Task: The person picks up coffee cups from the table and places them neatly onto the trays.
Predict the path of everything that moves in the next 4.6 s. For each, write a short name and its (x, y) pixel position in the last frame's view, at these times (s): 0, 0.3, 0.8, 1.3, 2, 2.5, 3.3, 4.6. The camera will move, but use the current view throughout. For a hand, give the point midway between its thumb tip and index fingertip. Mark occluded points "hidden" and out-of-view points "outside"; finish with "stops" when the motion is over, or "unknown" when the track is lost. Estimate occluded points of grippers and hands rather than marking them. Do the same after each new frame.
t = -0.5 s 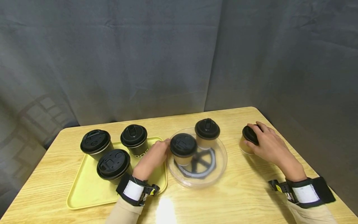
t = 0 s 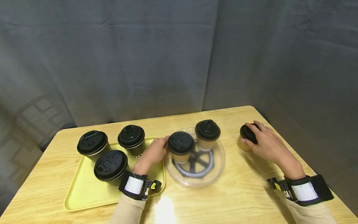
brown paper coffee cup with black lid: (247, 137) (247, 137) (247, 137) (246, 136) (248, 134) (234, 139) (205, 156) (201, 160)
left hand: (170, 145) (171, 144) (172, 141) (173, 139) (173, 138) (173, 139) (174, 138) (168, 127)
right hand: (247, 133) (248, 133) (249, 131) (249, 128) (250, 129) (237, 138) (205, 158) (200, 162)

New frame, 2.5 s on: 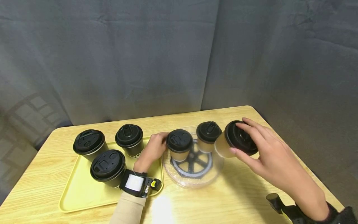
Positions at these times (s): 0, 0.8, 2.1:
brown paper coffee cup with black lid: (235, 140) (204, 157) (201, 161)
left hand: (172, 138) (172, 137) (167, 126)
right hand: (237, 139) (204, 158) (199, 162)

